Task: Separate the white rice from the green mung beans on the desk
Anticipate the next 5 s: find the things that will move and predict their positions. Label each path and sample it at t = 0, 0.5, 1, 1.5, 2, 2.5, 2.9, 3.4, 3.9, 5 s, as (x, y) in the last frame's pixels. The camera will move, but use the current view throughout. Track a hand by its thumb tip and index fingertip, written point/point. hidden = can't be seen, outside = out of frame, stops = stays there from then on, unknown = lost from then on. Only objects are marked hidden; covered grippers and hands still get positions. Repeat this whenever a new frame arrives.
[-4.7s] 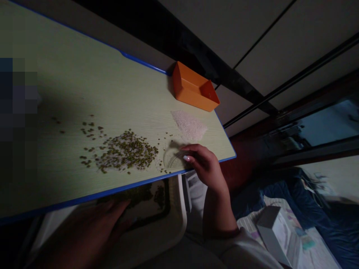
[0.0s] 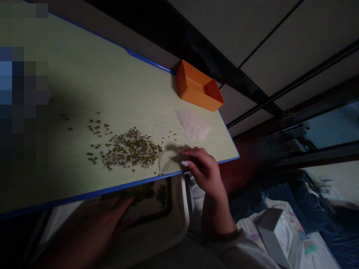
clear plastic spoon: (171, 163) (171, 163) (167, 162) (165, 164) (166, 164) (172, 160) (187, 144) (182, 143) (189, 139) (187, 135)
right hand: (184, 161)/(178, 156) (183, 163)/(179, 157) (180, 163)/(176, 156) (178, 165)/(171, 158) (179, 168)/(174, 161) (180, 166)/(180, 158) (195, 151)/(195, 145) (190, 149)/(190, 142) (196, 145)/(196, 140) (194, 140)/(194, 134)

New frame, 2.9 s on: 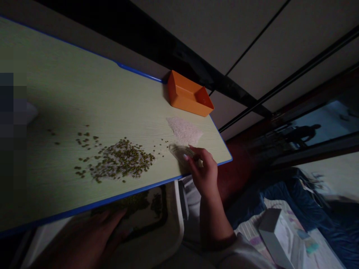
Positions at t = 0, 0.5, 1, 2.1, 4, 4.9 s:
clear plastic spoon: (179, 151) (174, 150) (181, 146) (179, 142) (179, 159) (177, 161)
right hand: (187, 157)/(187, 152) (182, 156)/(182, 149) (188, 151)/(189, 146) (186, 146)/(186, 141) (187, 160)/(186, 154) (185, 162)/(183, 156)

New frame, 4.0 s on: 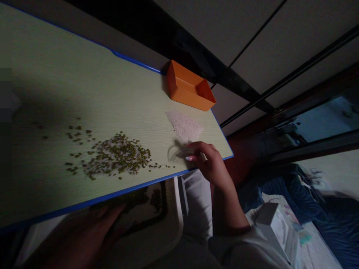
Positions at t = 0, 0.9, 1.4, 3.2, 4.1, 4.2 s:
clear plastic spoon: (179, 155) (176, 157) (171, 167) (176, 142) (169, 159) (169, 159)
right hand: (187, 156)/(186, 150) (184, 158)/(183, 152) (182, 169)/(179, 161) (185, 147)/(185, 140) (179, 159)/(176, 153) (179, 160)/(176, 154)

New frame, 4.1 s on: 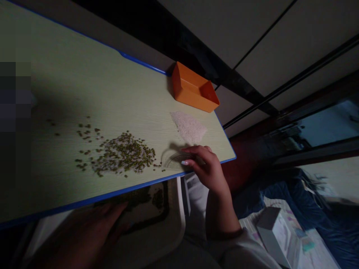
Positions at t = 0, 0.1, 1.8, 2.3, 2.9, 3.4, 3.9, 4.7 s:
clear plastic spoon: (173, 158) (173, 158) (172, 158) (170, 160) (179, 152) (173, 152) (169, 157) (173, 165)
right hand: (183, 160)/(180, 153) (183, 160)/(180, 154) (183, 163)/(182, 156) (181, 166)/(180, 160) (188, 158)/(188, 151) (184, 157)/(182, 149) (179, 159)/(176, 153) (185, 167)/(182, 160)

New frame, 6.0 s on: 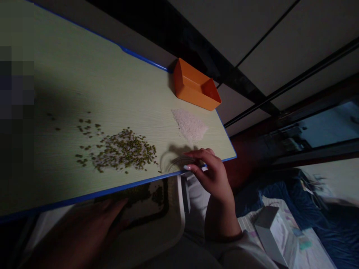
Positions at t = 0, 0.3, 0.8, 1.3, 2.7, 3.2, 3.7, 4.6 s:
clear plastic spoon: (173, 163) (171, 161) (168, 165) (173, 153) (168, 147) (172, 132) (162, 140) (184, 149)
right hand: (184, 166)/(182, 159) (182, 163)/(180, 156) (179, 166)/(177, 160) (184, 157)/(182, 151) (175, 153)/(176, 147) (185, 135)/(183, 132) (172, 142)/(169, 139) (195, 152)/(194, 147)

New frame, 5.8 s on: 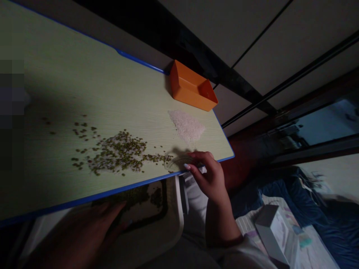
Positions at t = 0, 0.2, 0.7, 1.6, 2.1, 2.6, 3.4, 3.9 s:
clear plastic spoon: (177, 162) (174, 168) (175, 168) (182, 155) (182, 152) (182, 154) (179, 153) (179, 157)
right hand: (187, 165)/(187, 159) (185, 168)/(185, 162) (188, 167)/(188, 161) (193, 159)/(192, 153) (193, 156)/(193, 151) (193, 158)/(193, 153) (189, 158)/(189, 153) (190, 161)/(189, 156)

